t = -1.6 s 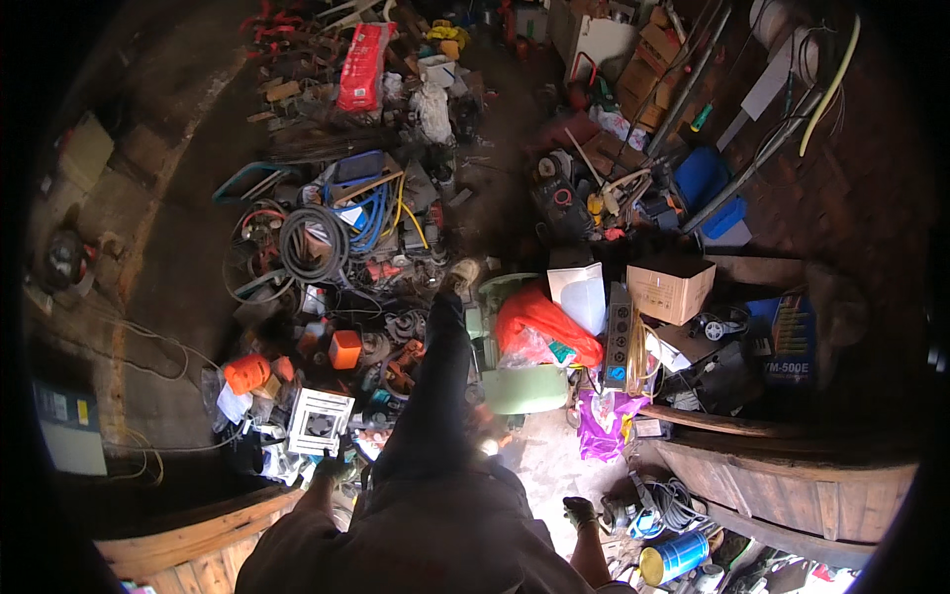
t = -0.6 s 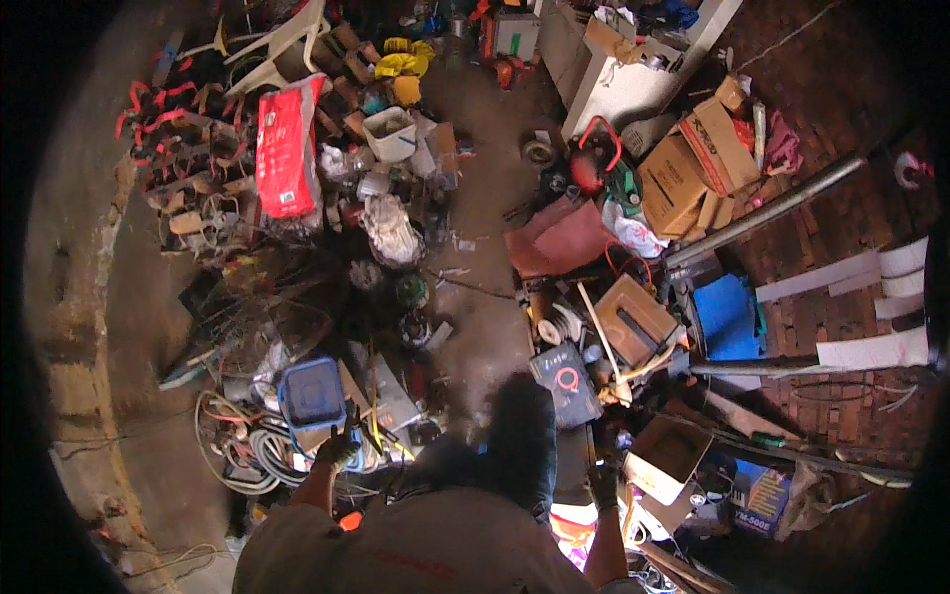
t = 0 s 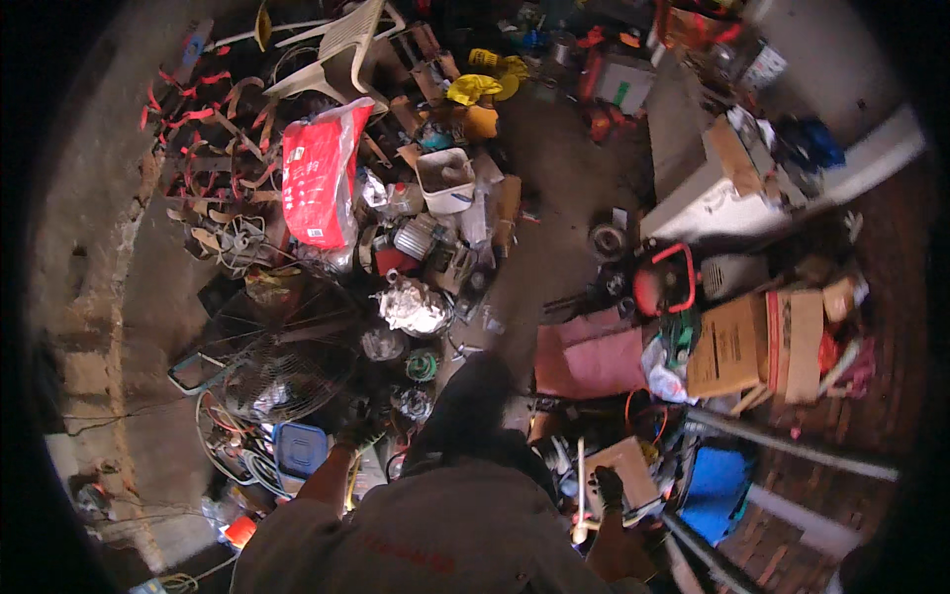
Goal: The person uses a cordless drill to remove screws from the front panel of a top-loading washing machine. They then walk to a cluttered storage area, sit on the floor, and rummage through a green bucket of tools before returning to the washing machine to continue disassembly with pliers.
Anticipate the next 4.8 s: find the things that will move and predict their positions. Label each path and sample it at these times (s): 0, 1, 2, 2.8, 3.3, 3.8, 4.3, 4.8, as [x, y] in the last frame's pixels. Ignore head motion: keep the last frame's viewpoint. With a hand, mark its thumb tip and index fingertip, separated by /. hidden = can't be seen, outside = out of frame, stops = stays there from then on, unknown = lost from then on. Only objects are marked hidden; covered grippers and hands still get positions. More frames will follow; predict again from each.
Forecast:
needle-nose pliers with black and teal handles: hidden hidden [558, 182] [501, 203] [460, 219] [451, 193] [466, 212] [554, 242]
cutting pliers with tan handles: hidden hidden hidden hidden [484, 201] [464, 175] [478, 195] hidden
small blue and grey replacement inlet valve: hidden hidden hidden [450, 181] [452, 175] [461, 165] [464, 188] [525, 238]
left hand: [382, 430]/[373, 408] [512, 268]/[509, 267] [566, 181]/[565, 180] [560, 175]/[559, 175] [466, 197]/[463, 201] [456, 189]/[449, 192] [465, 191]/[461, 195] [546, 229]/[540, 238]
right hand: [590, 477]/[595, 467] [550, 139]/[547, 139] [453, 201]/[455, 203] [447, 170]/[454, 171] [451, 165]/[450, 170] [455, 165]/[453, 169] [452, 153]/[443, 159] [514, 246]/[513, 250]

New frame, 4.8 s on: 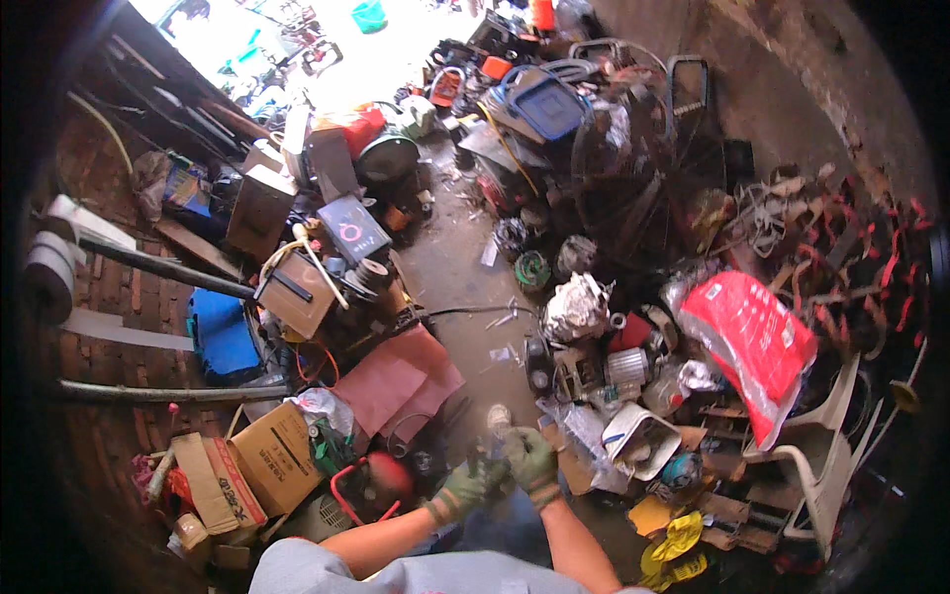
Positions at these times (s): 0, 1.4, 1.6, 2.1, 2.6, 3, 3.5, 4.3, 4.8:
needle-nose pliers with black and teal handles: [478, 465] [311, 211] [302, 176] [303, 150] [326, 82] [319, 50] [327, 38] [335, 4] outside
cutting pliers with tan handles: hidden [324, 205] [316, 172] [319, 112] [324, 72] [328, 48] [334, 26] [342, 2] outside
small blue and grey replacement inlet valve: [505, 450] [436, 63] [424, 39] [416, 3] [395, 2] outside outside outside outside
left hand: [493, 472]/[496, 460] [320, 208]/[315, 217] [321, 173]/[323, 181] [317, 144]/[318, 151] [333, 79]/[333, 84] [323, 47]/[323, 54] [333, 35]/[330, 40] [341, 1]/[340, 5] outside
right hand: [509, 435]/[509, 430] [437, 51]/[432, 59] [428, 27]/[424, 36] [416, 1]/[415, 2] outside/[395, 4] outside outside outside outside

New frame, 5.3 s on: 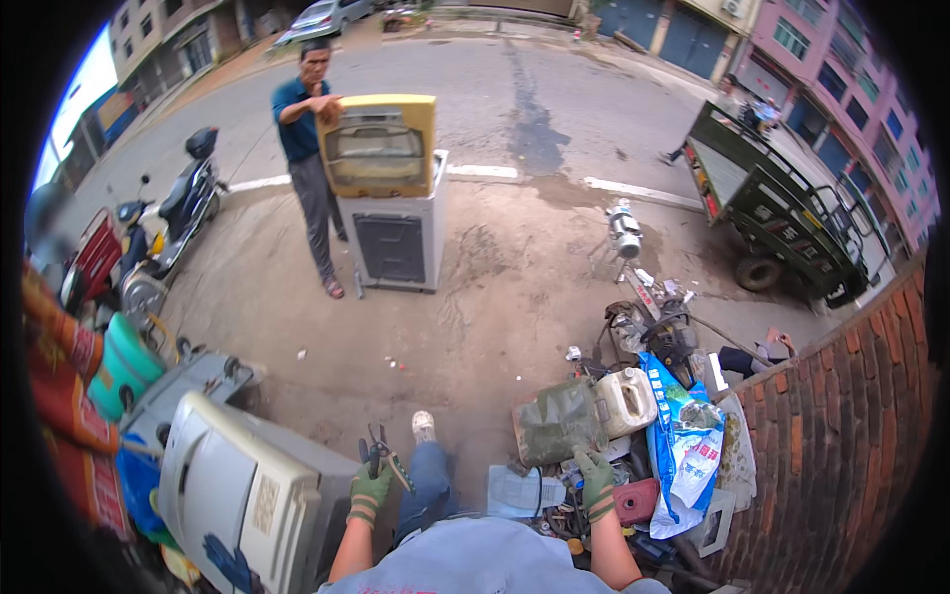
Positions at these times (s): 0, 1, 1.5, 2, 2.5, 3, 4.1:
needle-nose pliers with black and teal handles: [370, 453] [477, 214] [460, 175] [445, 175] [439, 166] [438, 172] [429, 182]
cutting pliers with tan handles: [392, 460] [484, 216] [471, 170] [448, 165] [438, 156] [423, 157] [427, 171]
small blue and grey replacement inlet valve: [576, 478] [550, 249] [543, 186] [492, 129] hidden hidden hidden
left hand: [387, 467]/[386, 469] [481, 216]/[477, 220] [470, 174]/[466, 180] [457, 169]/[457, 176] [448, 159]/[447, 166] [446, 172]/[430, 173] [435, 178]/[426, 190]
right hand: [578, 453]/[572, 451] [555, 236]/[553, 240] [541, 175]/[540, 181] [485, 127]/[484, 130] [450, 151]/[450, 155] [430, 155]/[434, 156] [436, 168]/[439, 174]

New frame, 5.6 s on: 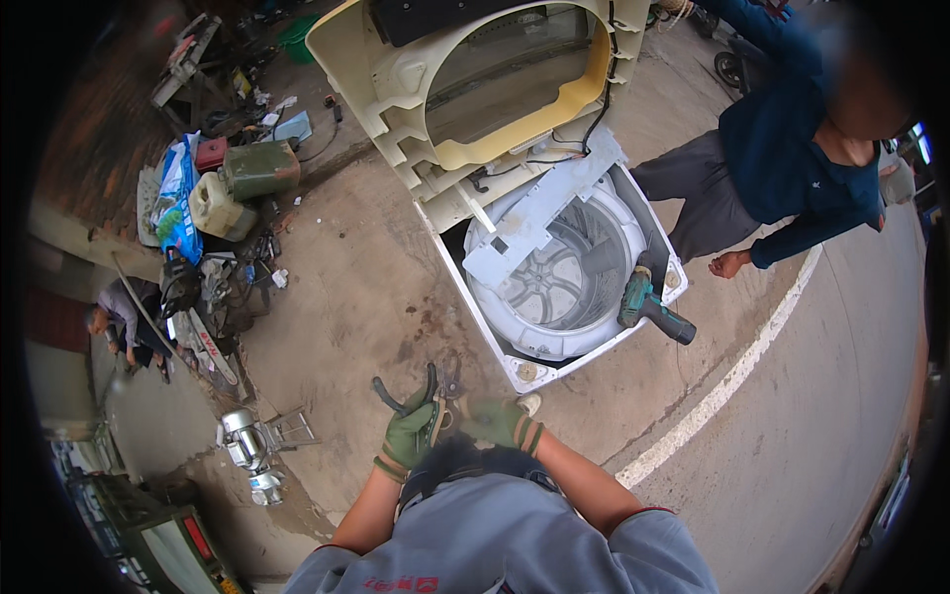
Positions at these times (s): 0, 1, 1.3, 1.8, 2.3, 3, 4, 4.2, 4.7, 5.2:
needle-nose pliers with black and teal handles: [411, 398] [530, 301] [526, 286] [523, 293] [510, 314] [578, 271] [492, 202] [488, 189] [513, 187] [489, 192]
cutting pliers with tan handles: [445, 408] [567, 284] [557, 275] [557, 278] [563, 272] stops
light grey metal cover plate: [542, 208] [542, 208] [542, 208] [542, 208] [542, 208] [553, 194] [561, 191] stops
left hand: [430, 408]/[440, 386] [542, 316]/[529, 319] [538, 298]/[529, 297] [527, 300]/[523, 298] [513, 305]/[504, 300] [513, 267]/[509, 252] [470, 211]/[446, 185] [476, 215]/[451, 188] [472, 212]/[445, 189] [453, 197]/[433, 177]
right hand: [465, 426]/[465, 413] [555, 309]/[555, 311] [550, 290]/[548, 301] [556, 288]/[560, 297] [547, 293]/[553, 288] [586, 284]/[572, 277] [502, 222]/[503, 219] [496, 210]/[498, 209] [526, 207]/[525, 204] [495, 217]/[499, 213]

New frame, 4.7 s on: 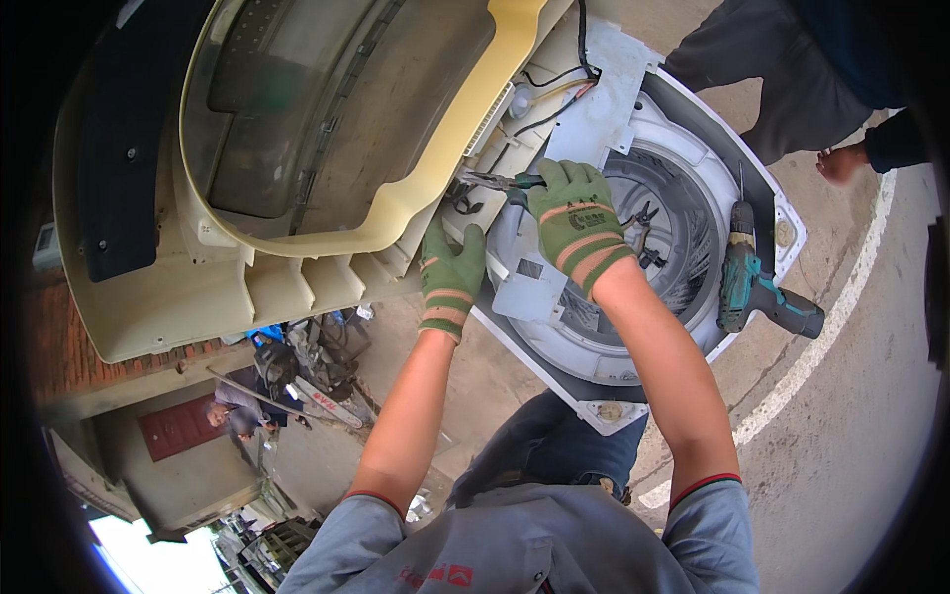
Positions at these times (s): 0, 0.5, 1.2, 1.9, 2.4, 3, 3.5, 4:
needle-nose pliers with black and teal handles: [509, 184] [480, 208] [458, 200] [499, 176] [491, 170] [498, 180] [544, 210] [568, 219]
white and black inlet valve: [459, 193] [459, 193] [447, 174] [465, 177] [466, 174] [473, 183] [488, 181] [475, 181]
left hand: [478, 233]/[437, 213] [450, 219]/[420, 199] [444, 213]/[441, 216] [458, 192]/[462, 209] [452, 190]/[458, 200] [463, 205]/[454, 192] [487, 230]/[479, 202] [490, 213]/[493, 194]
right hand: [539, 206]/[538, 199] [504, 237]/[510, 225] [487, 242]/[489, 222] [518, 207]/[522, 209] [508, 207]/[505, 206] [526, 216]/[520, 216] [576, 250]/[568, 235] [601, 256]/[585, 227]

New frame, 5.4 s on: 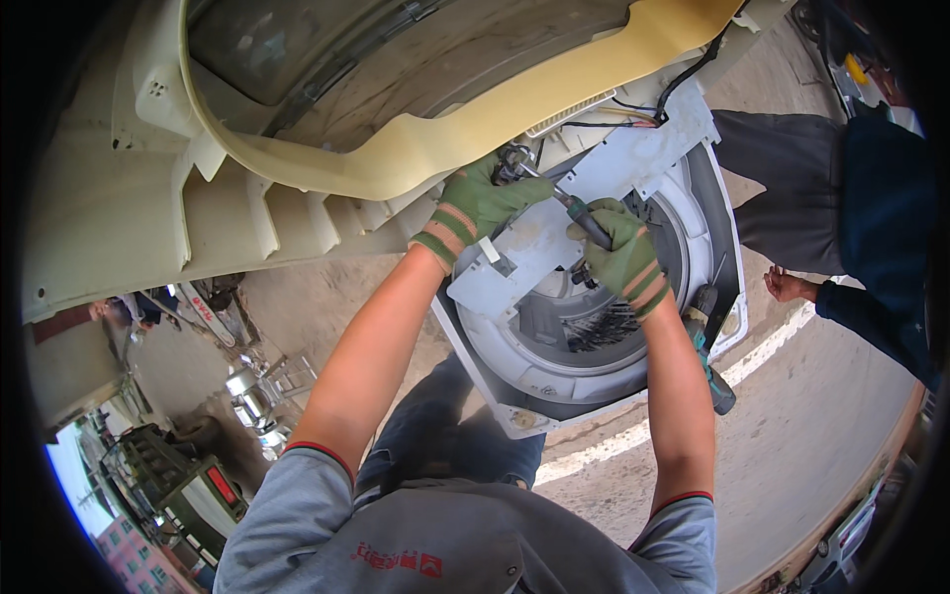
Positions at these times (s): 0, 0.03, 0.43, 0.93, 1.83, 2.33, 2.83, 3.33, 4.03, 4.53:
needle-nose pliers with black and teal handles: [572, 205] [571, 205] [569, 198] [576, 219] [571, 205] [591, 263] [564, 315] [567, 334] [593, 378] [625, 374]
light grey metal cover plate: [594, 190] [594, 190] [594, 190] [594, 190] [594, 190] [594, 190] [594, 190] [594, 190] [617, 172] [624, 186]
black wire lead with connectors: [522, 160] [522, 160] [525, 153] [522, 175] [525, 155] [532, 201] [503, 204] [505, 197] [516, 165] [515, 165]
white and black inlet valve: [512, 160] [511, 160] [515, 156] [516, 162] [517, 158] [512, 172] [492, 168] stops
left hand: [546, 189]/[533, 169] [548, 187]/[532, 166] [548, 188]/[530, 155] [524, 198]/[533, 164] [544, 190]/[529, 162] [509, 208]/[528, 148] [470, 250]/[461, 205] [497, 267]/[505, 233] [607, 156]/[601, 118] [607, 154]/[602, 136]
right hand: [593, 243]/[576, 231] [592, 242]/[575, 230] [583, 240]/[568, 224] [602, 263]/[592, 229] [580, 243]/[571, 221] [603, 294]/[599, 272] [580, 349]/[577, 329] [568, 363]/[566, 341] [588, 399]/[587, 384] [623, 397]/[622, 383]

